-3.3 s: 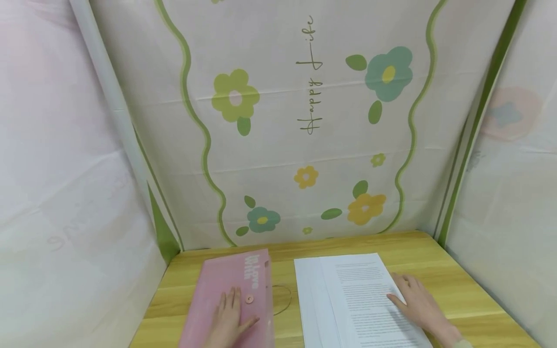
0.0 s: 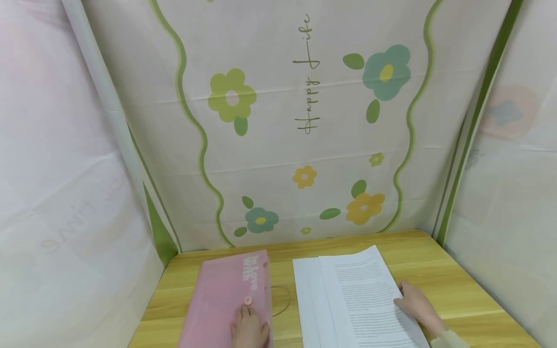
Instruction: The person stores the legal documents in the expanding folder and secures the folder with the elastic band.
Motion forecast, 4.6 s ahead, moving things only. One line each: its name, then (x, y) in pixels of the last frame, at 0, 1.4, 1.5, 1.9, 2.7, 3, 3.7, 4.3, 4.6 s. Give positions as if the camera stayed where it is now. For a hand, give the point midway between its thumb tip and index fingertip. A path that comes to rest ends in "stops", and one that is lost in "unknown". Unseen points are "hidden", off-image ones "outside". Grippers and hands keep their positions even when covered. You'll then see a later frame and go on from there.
sheaf of printed white documents: (365, 299) (366, 297) (367, 297) (367, 295) (353, 292) (348, 290) (329, 287) (312, 285) (306, 285)
left hand: (258, 321) (257, 312) (255, 310) (258, 321) (245, 306) (242, 305) (237, 301) stops
right hand: (400, 300) (403, 293) (404, 293) (403, 292) (388, 296) (383, 294) (363, 287) (344, 282) (337, 282)

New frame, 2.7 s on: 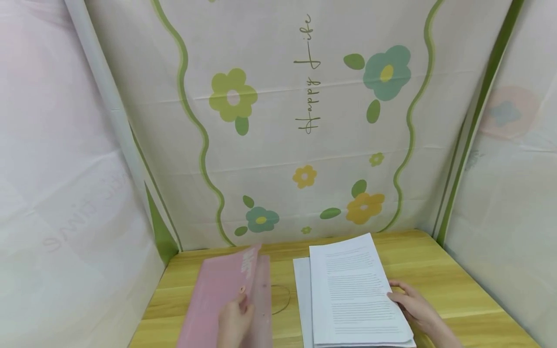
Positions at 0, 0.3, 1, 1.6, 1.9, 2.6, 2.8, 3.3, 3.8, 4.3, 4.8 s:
sheaf of printed white documents: (353, 291) (348, 289) (329, 286) (313, 284) (306, 284) (294, 288) (290, 288) (283, 290) (277, 291) (272, 291) (267, 293)
right hand: (388, 295) (383, 293) (363, 286) (344, 281) (337, 281) (325, 283) (321, 284) (314, 285) (310, 286) (306, 286) (301, 288)

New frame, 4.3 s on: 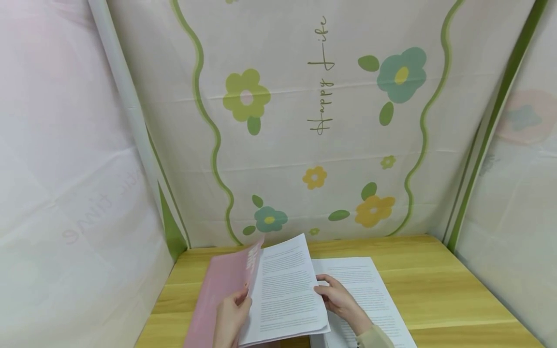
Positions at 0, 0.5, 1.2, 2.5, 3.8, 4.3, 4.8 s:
sheaf of printed white documents: (280, 291) (275, 293) (272, 295) (265, 296) (263, 298) stops
right hand: (314, 287) (309, 289) (307, 291) (293, 294) (286, 300) (280, 300) (280, 302)

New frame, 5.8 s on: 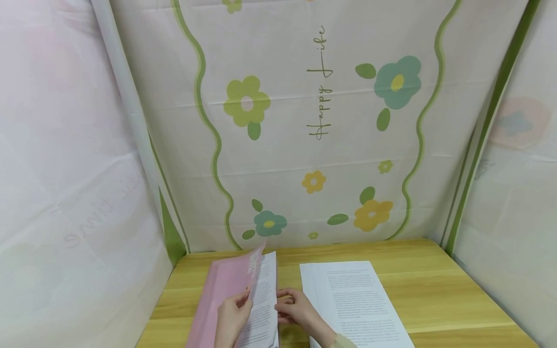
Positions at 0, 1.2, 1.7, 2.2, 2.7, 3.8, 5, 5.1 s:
right hand: (274, 307) (267, 308) (265, 308) (262, 306) (267, 308) (313, 300) (356, 298) (360, 298)

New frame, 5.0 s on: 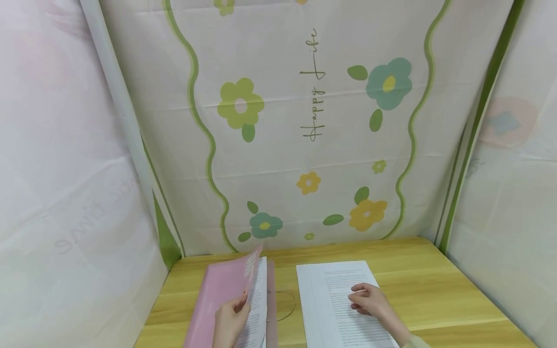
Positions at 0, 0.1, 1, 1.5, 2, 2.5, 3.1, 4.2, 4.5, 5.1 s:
right hand: (353, 297) (356, 298) (376, 300) (383, 302) (384, 304) (382, 308) (384, 311) (384, 313) (386, 311) (389, 307)

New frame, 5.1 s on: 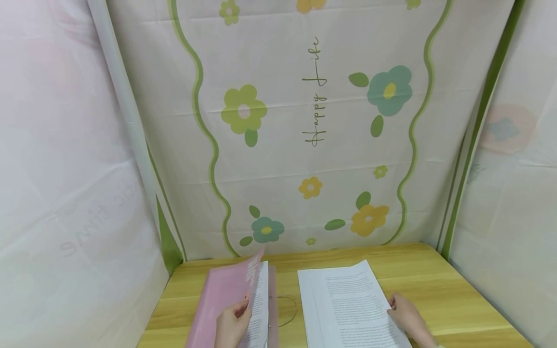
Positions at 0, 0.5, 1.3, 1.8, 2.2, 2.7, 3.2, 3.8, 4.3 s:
sheaf of printed white documents: (355, 309) (356, 309) (356, 305) (349, 302) (340, 301) (326, 300) (318, 298) (312, 299) (309, 301)
right hand: (392, 313) (393, 312) (393, 314) (385, 309) (374, 307) (360, 305) (350, 303) (344, 303) (342, 305)

